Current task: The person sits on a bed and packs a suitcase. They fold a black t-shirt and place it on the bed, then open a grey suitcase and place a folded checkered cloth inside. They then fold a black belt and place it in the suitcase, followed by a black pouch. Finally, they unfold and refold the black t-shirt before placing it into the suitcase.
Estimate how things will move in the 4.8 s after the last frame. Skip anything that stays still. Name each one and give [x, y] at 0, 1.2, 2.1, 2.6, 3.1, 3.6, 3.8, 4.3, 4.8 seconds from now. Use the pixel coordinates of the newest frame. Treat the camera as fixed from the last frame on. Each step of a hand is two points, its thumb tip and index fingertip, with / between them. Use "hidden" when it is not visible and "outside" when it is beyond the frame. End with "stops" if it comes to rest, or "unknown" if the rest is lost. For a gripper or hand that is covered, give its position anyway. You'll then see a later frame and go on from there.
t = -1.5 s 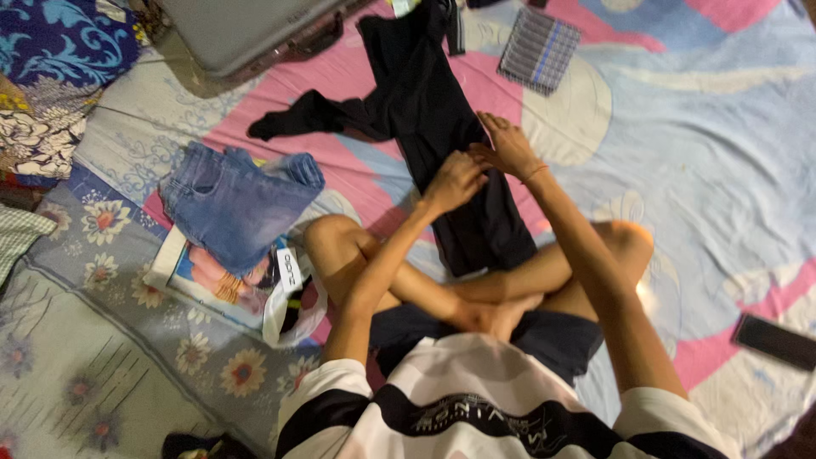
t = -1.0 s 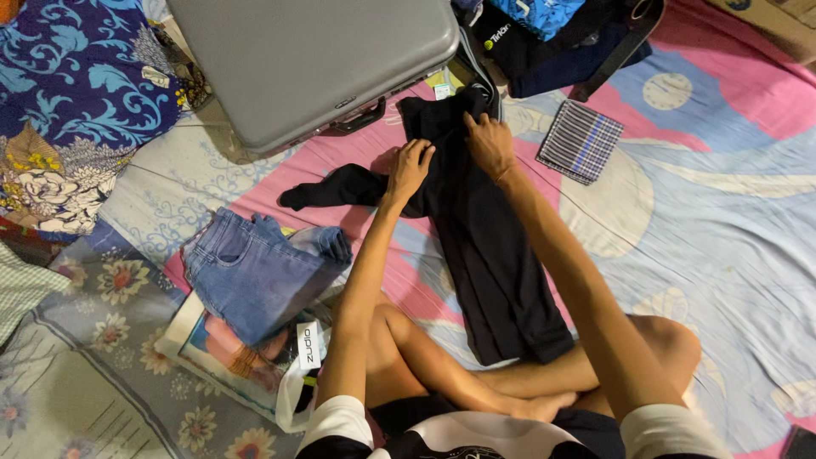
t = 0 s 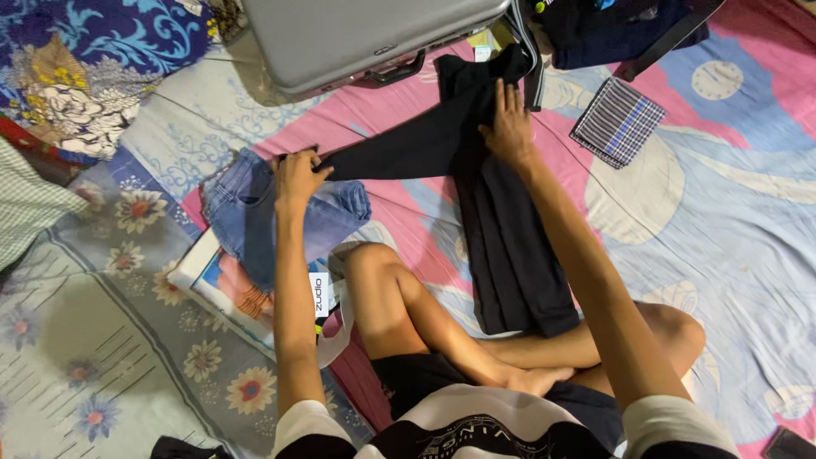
black t-shirt: [500, 198] [484, 194] [484, 177] [492, 176] [489, 182] [492, 188] [488, 186] [479, 125] [478, 125]
left hand: [332, 168]/[319, 161] [498, 106]/[504, 99] [503, 275]/[482, 261] [519, 314]/[501, 285] [502, 328]/[486, 314] [513, 321]/[493, 315] [501, 310]/[487, 304] [431, 88]/[437, 97] [462, 185]/[452, 193]
right hand: [479, 131]/[501, 83] [506, 282]/[532, 269] [524, 254]/[520, 262] [533, 304]/[538, 285] [545, 320]/[565, 290] [539, 313]/[551, 306] [542, 305]/[549, 292] [543, 84]/[530, 90] [514, 163]/[527, 175]

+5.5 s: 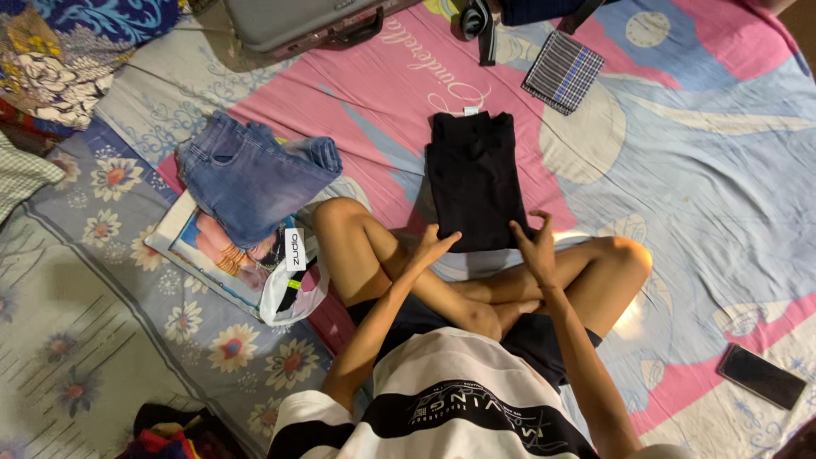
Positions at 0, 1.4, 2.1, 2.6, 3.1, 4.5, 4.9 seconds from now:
grey hard-shell suitcase: [316, 19] outside [375, 48] [377, 77] [365, 97] [366, 90] [366, 90]
folded checkered cloth: [562, 71] [562, 71] [562, 71] [562, 71] [562, 71] [562, 71] [558, 99]
left hand: [462, 233]/[452, 233] [280, 40]/[256, 43] [307, 139]/[283, 132] [282, 157]/[278, 151] [190, 26]/outside [430, 127]/[417, 108] [507, 77]/[505, 44]
right hand: [515, 224]/[528, 217] outside [487, 74]/[501, 67] [510, 107]/[509, 95] outside [512, 117]/[526, 91] [565, 99]/[607, 82]

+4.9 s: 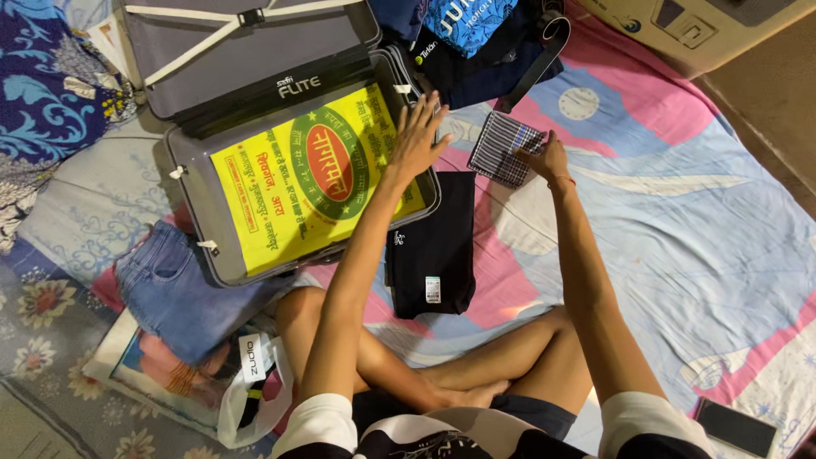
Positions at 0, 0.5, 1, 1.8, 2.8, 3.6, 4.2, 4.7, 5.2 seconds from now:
folded checkered cloth: [506, 149] [503, 147] [379, 223] [379, 298] [374, 225] [376, 181] [393, 185] [387, 180] [387, 172]
left hand: [450, 138]/[445, 106] [449, 173]/[447, 155] [361, 227]/[358, 201] [350, 278]/[370, 269] [336, 236]/[371, 219] [343, 210]/[331, 200] [350, 217]/[339, 213] [374, 205]/[362, 195] [391, 192]/[386, 185]
right hand: [513, 150]/[550, 131] [512, 147]/[520, 139] [418, 241]/[415, 221] [349, 321]/[349, 312] [364, 248]/[369, 226] [381, 177]/[396, 143] [403, 178]/[397, 159] [418, 178]/[419, 162] [398, 193]/[414, 194]

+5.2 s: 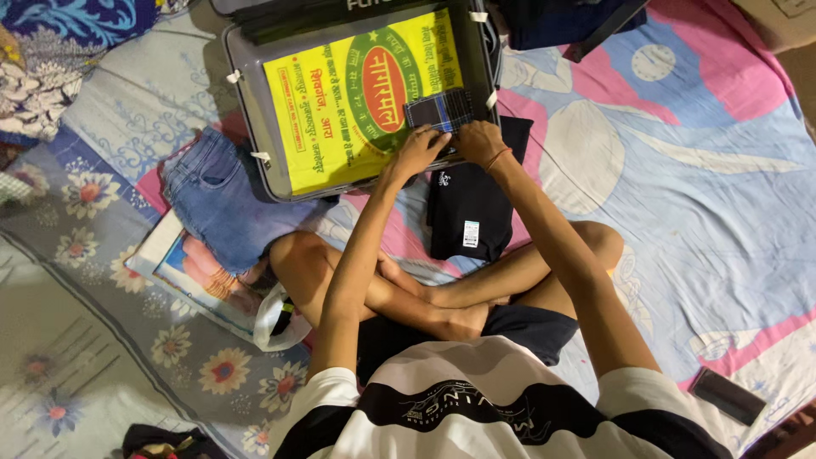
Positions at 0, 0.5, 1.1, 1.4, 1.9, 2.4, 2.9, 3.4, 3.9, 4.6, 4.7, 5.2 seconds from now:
black belt with lettering: [609, 26] [609, 26] [632, 4] [639, 6] [509, 104] [449, 156] [535, 140] [607, 106] [579, 87] [432, 165] [378, 170] [417, 290]
left hand: [446, 136]/[438, 129] [469, 138]/[452, 140] [472, 145]/[456, 143] [472, 144]/[455, 140] [436, 117]/[476, 121] [331, 129]/[336, 104] [205, 194]/[221, 188] [372, 182]/[389, 187] [410, 173]/[420, 178] [384, 155]/[392, 134] [329, 147]/[340, 139] [407, 249]/[368, 220]
right hand: [451, 138]/[466, 141] [559, 77]/[587, 55] [597, 22]/[604, 34] [588, 18]/[586, 39] [453, 224]/[433, 220] [610, 172]/[617, 202] [614, 163]/[641, 164] [549, 160]/[573, 116] [541, 134]/[547, 132] [496, 206]/[497, 168] [500, 220]/[497, 204] [456, 233]/[441, 246]

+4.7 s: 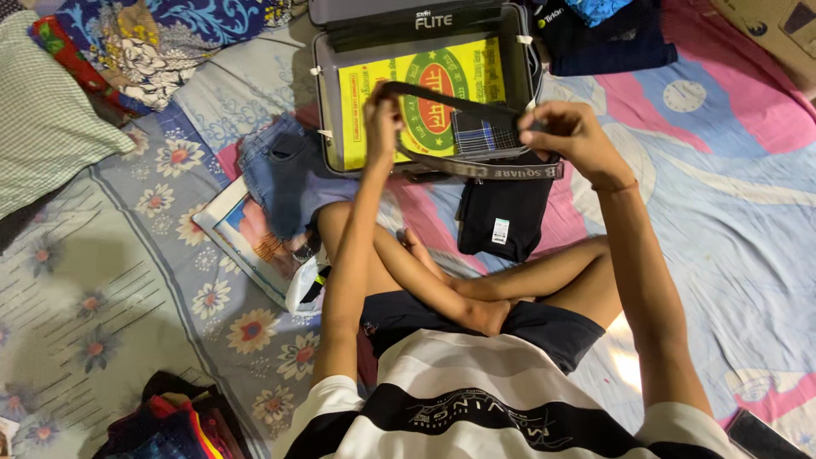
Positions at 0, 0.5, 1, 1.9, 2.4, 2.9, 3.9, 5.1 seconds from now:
black belt with lettering: [427, 97] [448, 174] [457, 175] [482, 169] [520, 133] [533, 165] [384, 169] [444, 153]
left hand: [388, 97]/[397, 92] [441, 169]/[414, 132] [463, 167]/[459, 154] [460, 200]/[457, 205] [333, 183]/[315, 183] [306, 180]/[290, 166] [298, 166]/[299, 162] [442, 143]/[435, 135]
right hand: [521, 137]/[520, 127] [484, 132]/[471, 149] [469, 153]/[467, 125] [524, 130]/[536, 124] [795, 54]/[778, 45] [773, 87]/[752, 92] [457, 123]/[461, 152] [452, 129]/[461, 141]

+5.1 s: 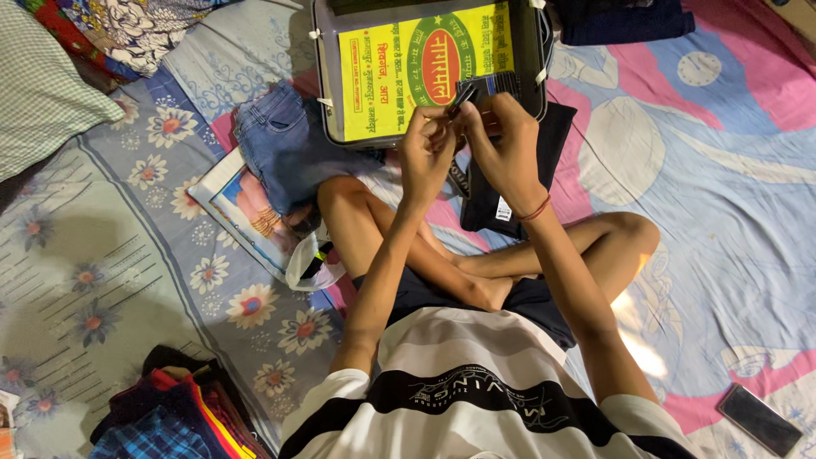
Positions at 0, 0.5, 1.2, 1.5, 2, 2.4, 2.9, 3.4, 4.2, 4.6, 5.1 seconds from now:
black belt with lettering: [459, 134] [452, 132] [417, 119] [413, 119] [420, 130] [430, 147] [460, 138] [471, 135] [463, 121] [467, 141] [466, 151]
left hand: [455, 123]/[448, 114] [455, 117]/[449, 91] [330, 69]/[329, 61] [311, 68]/[310, 63] [322, 96]/[319, 92] [379, 96]/[372, 79] [450, 121]/[446, 91] [452, 114]/[454, 87] [467, 125]/[457, 102] [452, 121]/[447, 100] [446, 117]/[485, 121]
right hand: [468, 108]/[476, 121] [459, 135]/[468, 119] [485, 189]/[493, 195] [505, 185]/[504, 193] [517, 155]/[527, 143] [499, 158]/[496, 154] [469, 130]/[464, 138] [468, 120]/[479, 122] [469, 129]/[475, 88] [460, 150]/[461, 153] [460, 162]/[467, 176]

